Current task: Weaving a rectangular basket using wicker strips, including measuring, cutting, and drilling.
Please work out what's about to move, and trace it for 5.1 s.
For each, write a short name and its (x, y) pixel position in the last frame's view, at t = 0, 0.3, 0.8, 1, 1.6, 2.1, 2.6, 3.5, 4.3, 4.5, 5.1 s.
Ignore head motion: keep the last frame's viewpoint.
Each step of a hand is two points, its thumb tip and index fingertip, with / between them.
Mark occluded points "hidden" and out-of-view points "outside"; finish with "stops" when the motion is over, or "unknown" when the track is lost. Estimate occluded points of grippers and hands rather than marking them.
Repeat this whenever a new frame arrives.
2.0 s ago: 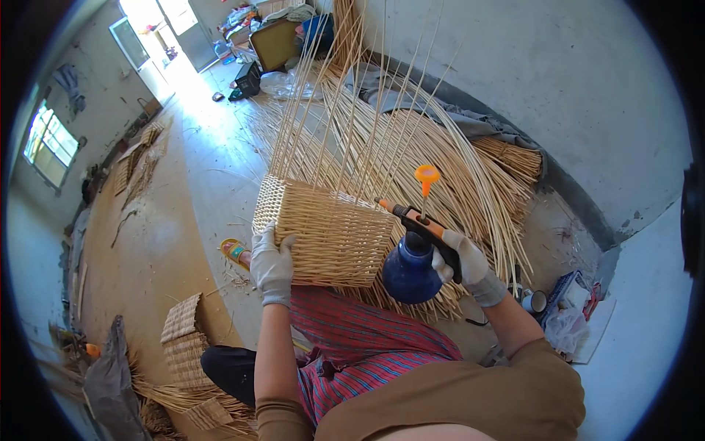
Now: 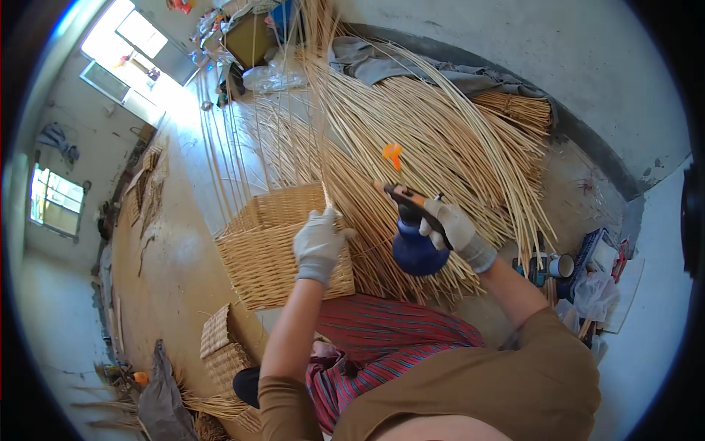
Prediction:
rectangular wicker basket: (282, 247) (278, 257) (291, 272) (295, 268) (288, 263) (283, 266) (278, 260) (281, 251) (288, 259) (273, 261) (262, 263)
blue pump spray bottle: (419, 239) (373, 176) (374, 268) (402, 252) (362, 189) (391, 245) (396, 251) (392, 199) (365, 223) (374, 199) (361, 242)
left hand: (352, 233)/(332, 221) (267, 266)/(251, 256) (264, 261)/(247, 243) (260, 261)/(238, 251) (232, 253)/(217, 239) (218, 265)/(209, 247) (222, 254)/(217, 237) (261, 251)/(254, 243) (244, 251)/(234, 244) (220, 252)/(215, 245) (205, 252)/(204, 243)
right hand: (430, 200)/(425, 231) (400, 143)/(392, 179) (381, 223)/(385, 254) (409, 207)/(398, 227) (382, 156)/(382, 187) (402, 202)/(397, 227) (404, 218)/(396, 230) (439, 171)/(417, 189) (421, 177)/(398, 207) (423, 162)/(399, 187) (385, 200)/(370, 201)

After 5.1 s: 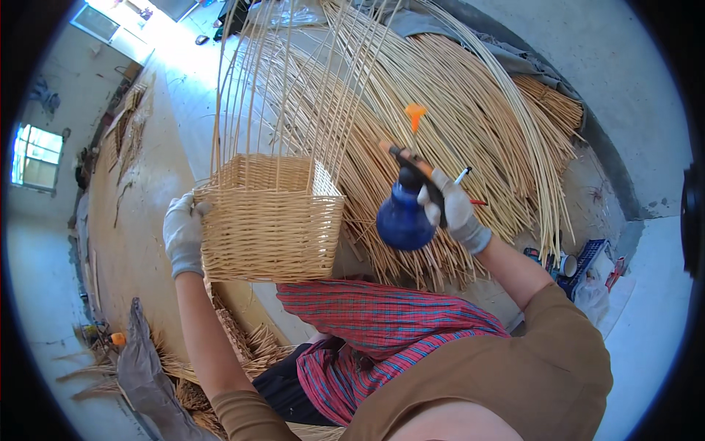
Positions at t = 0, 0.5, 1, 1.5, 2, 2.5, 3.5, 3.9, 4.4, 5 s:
rectangular wicker basket: (270, 220) (249, 218) (246, 216) (246, 218) (251, 215) (268, 212) (263, 218) (283, 217) (240, 230) (243, 244)
blue pump spray bottle: (405, 212) (400, 158) (378, 229) (402, 95) (398, 180) (447, 245) (581, 223) (578, 210) stops
left hand: (199, 205)/(197, 193) (183, 208)/(183, 200) (177, 204)/(179, 197) (177, 204)/(180, 196) (182, 202)/(184, 190) (197, 199)/(190, 170) (190, 229)/(185, 215) (221, 231)/(205, 221) (207, 269)/(193, 267) (245, 305)/(236, 298)
right hand: (440, 169)/(417, 164) (420, 118)/(398, 123) (387, 196)/(366, 200) (459, 70)/(423, 87) (446, 160)/(426, 193) (448, 226)/(439, 245) (563, 221)/(565, 220) (585, 249)/(591, 249) (585, 231)/(591, 218) (537, 260)/(536, 256)

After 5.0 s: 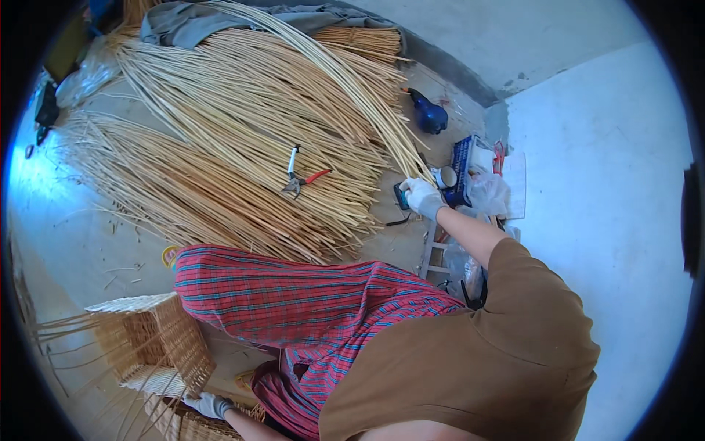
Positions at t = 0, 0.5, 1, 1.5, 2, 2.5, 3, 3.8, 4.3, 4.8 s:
rectangular wicker basket: (152, 342) (163, 337) (161, 346) (161, 346) (161, 346) (161, 346) (157, 347) (182, 355) stops
teal and black cordless drill: (403, 196) (403, 196) (407, 206) (428, 242) (344, 438) (251, 424) (188, 360) (191, 379) (196, 382) (194, 386)
left hand: (197, 392)/(186, 391) (215, 383)/(202, 386) (229, 331)/(227, 330) (266, 313)/(265, 313) (347, 317)/(296, 272) (242, 411)/(204, 358) (194, 317)/(186, 321) (216, 333)/(221, 336) (217, 326)/(220, 329) (214, 326)/(219, 330)
right hand: (410, 190)/(406, 187) (431, 177)/(431, 173) (416, 180)/(412, 182) (431, 196)/(430, 205) (429, 272)/(394, 225) (290, 345)/(219, 333) (213, 294)/(207, 286) (219, 324)/(204, 315) (220, 326)/(202, 319) (215, 331)/(197, 327)

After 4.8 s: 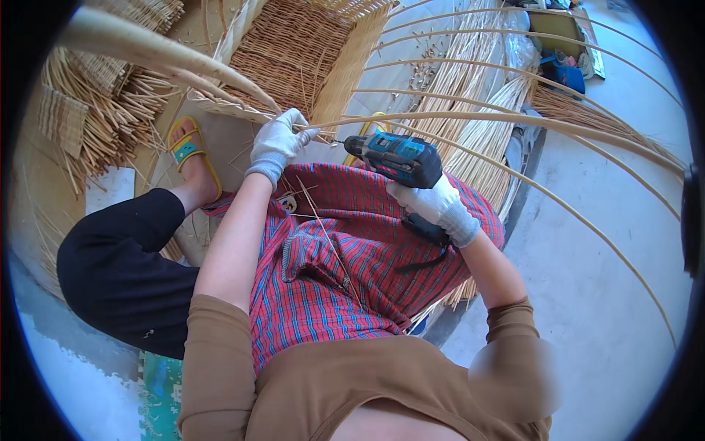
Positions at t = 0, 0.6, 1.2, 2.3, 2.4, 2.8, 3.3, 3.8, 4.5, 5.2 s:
rectangular wicker basket: (292, 57) (298, 52) (294, 55) (340, 28) (340, 30) (343, 31) stops
teal and black cordless drill: (401, 163) (398, 162) (391, 164) (413, 201) (404, 194) (407, 155) (405, 145) (408, 142) (403, 128) (475, 135)
left hand: (319, 132)/(304, 130) (324, 133)/(305, 133) (320, 136)/(305, 136) (296, 78)/(289, 75) (306, 76)/(297, 72) (346, 101)/(322, 98) (349, 103)/(326, 101) (351, 103)/(327, 100) (353, 106)/(328, 104) (337, 101)/(319, 98)
right hand: (395, 189)/(389, 154) (392, 186)/(390, 158) (386, 185)/(380, 158) (397, 226)/(402, 194) (388, 220)/(396, 191) (392, 178)/(396, 150) (392, 173)/(394, 141) (397, 167)/(395, 140) (395, 148)/(389, 127) (446, 167)/(447, 169)

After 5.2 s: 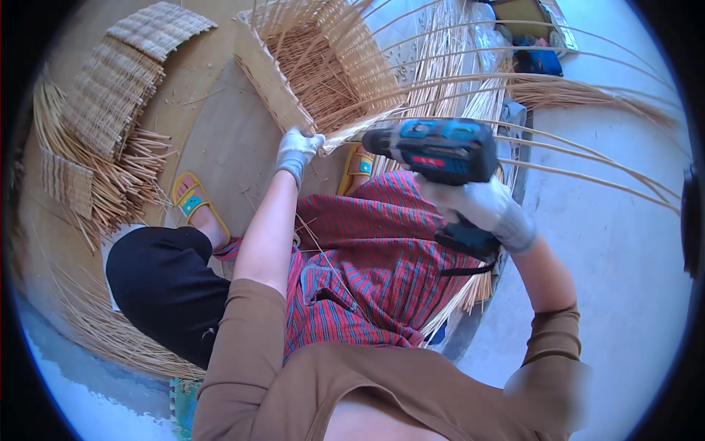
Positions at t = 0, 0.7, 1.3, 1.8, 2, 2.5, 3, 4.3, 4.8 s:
rectangular wicker basket: (316, 75) (290, 83) (307, 88) (310, 98) (309, 97) (308, 98) (308, 98) (330, 81) (334, 76)
teal and black cordless drill: (441, 157) (448, 232) (370, 202) (387, 194) (388, 191) (388, 187) (386, 184) (441, 205) (398, 219)
left hand: (321, 140)/(305, 139) (345, 156)/(344, 145) (305, 156)/(300, 162) (321, 162)/(310, 166) (321, 163)/(310, 167) (323, 164)/(311, 168) (327, 168)/(313, 171) (373, 166)/(369, 157) (292, 109)/(278, 106)
right hand: (418, 192)/(421, 192) (424, 263)/(419, 240) (368, 227)/(369, 197) (384, 218)/(383, 194) (385, 217)/(383, 193) (384, 210)/(384, 192) (379, 205)/(381, 185) (428, 229)/(425, 218) (387, 244)/(383, 224)

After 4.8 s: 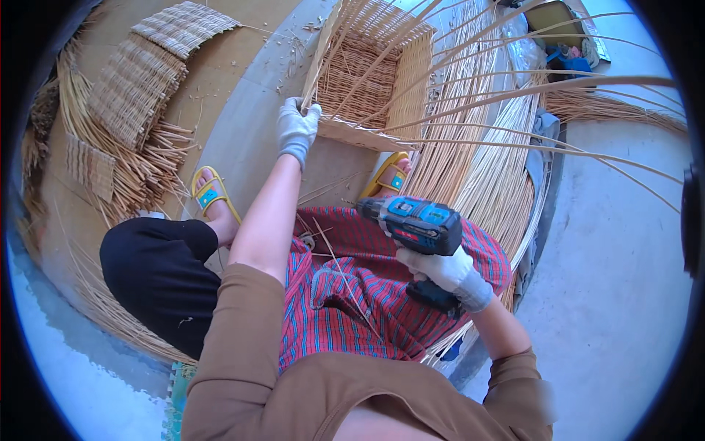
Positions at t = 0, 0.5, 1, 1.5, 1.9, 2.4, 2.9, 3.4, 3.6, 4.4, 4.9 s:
rectangular wicker basket: (367, 77) (333, 106) (329, 102) (328, 104) (325, 106) (322, 103) (325, 101) (326, 102) (326, 102) (334, 91) (334, 91)
teal and black cordless drill: (419, 228) (414, 219) (434, 209) (433, 209) (431, 207) (426, 204) (426, 204) (422, 200) (422, 200) (485, 321) (428, 337)
left hand: (324, 108)/(310, 104) (352, 190)/(345, 183) (365, 177)/(349, 159) (366, 170)/(351, 161) (370, 170)/(354, 163) (370, 172)/(353, 164) (371, 174)/(356, 164) (371, 174)/(354, 165) (371, 174)/(355, 165) (371, 166)/(361, 158) (446, 314)/(435, 324)
right hand: (404, 253)/(403, 232) (402, 244)/(411, 219) (418, 236)/(421, 210) (420, 233)/(424, 214) (421, 231)/(426, 214) (419, 227)/(420, 206) (419, 222)/(417, 198) (415, 219)/(413, 197) (415, 220)/(413, 198) (480, 336)/(500, 311) (425, 354)/(439, 329)

